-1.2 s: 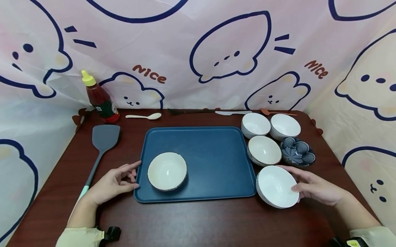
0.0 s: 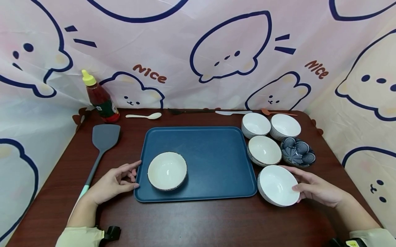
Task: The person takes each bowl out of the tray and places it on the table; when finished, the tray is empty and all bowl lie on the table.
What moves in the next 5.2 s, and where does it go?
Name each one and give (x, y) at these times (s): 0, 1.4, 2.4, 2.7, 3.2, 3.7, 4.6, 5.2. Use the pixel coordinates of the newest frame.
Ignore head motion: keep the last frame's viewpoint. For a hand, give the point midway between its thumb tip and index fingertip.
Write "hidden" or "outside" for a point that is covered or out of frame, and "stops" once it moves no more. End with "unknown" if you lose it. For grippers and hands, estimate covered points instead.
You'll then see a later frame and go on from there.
cream bowl with dark rim: (167, 172) (167, 172) (167, 172) (167, 172) (167, 172) (167, 171) (179, 161) (201, 158)
right hand: (284, 176) (292, 166) (238, 155) (217, 152) (188, 155) (173, 161) (185, 151) (206, 147)

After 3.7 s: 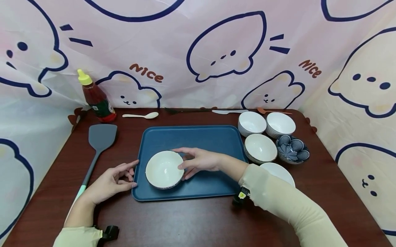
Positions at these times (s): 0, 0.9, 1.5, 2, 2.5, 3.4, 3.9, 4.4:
cream bowl with dark rim: (165, 169) (177, 159) (198, 156) (225, 156) (250, 160) (291, 158) hidden hidden
right hand: (170, 159) (182, 149) (203, 145) (230, 145) (254, 150) (297, 151) unknown

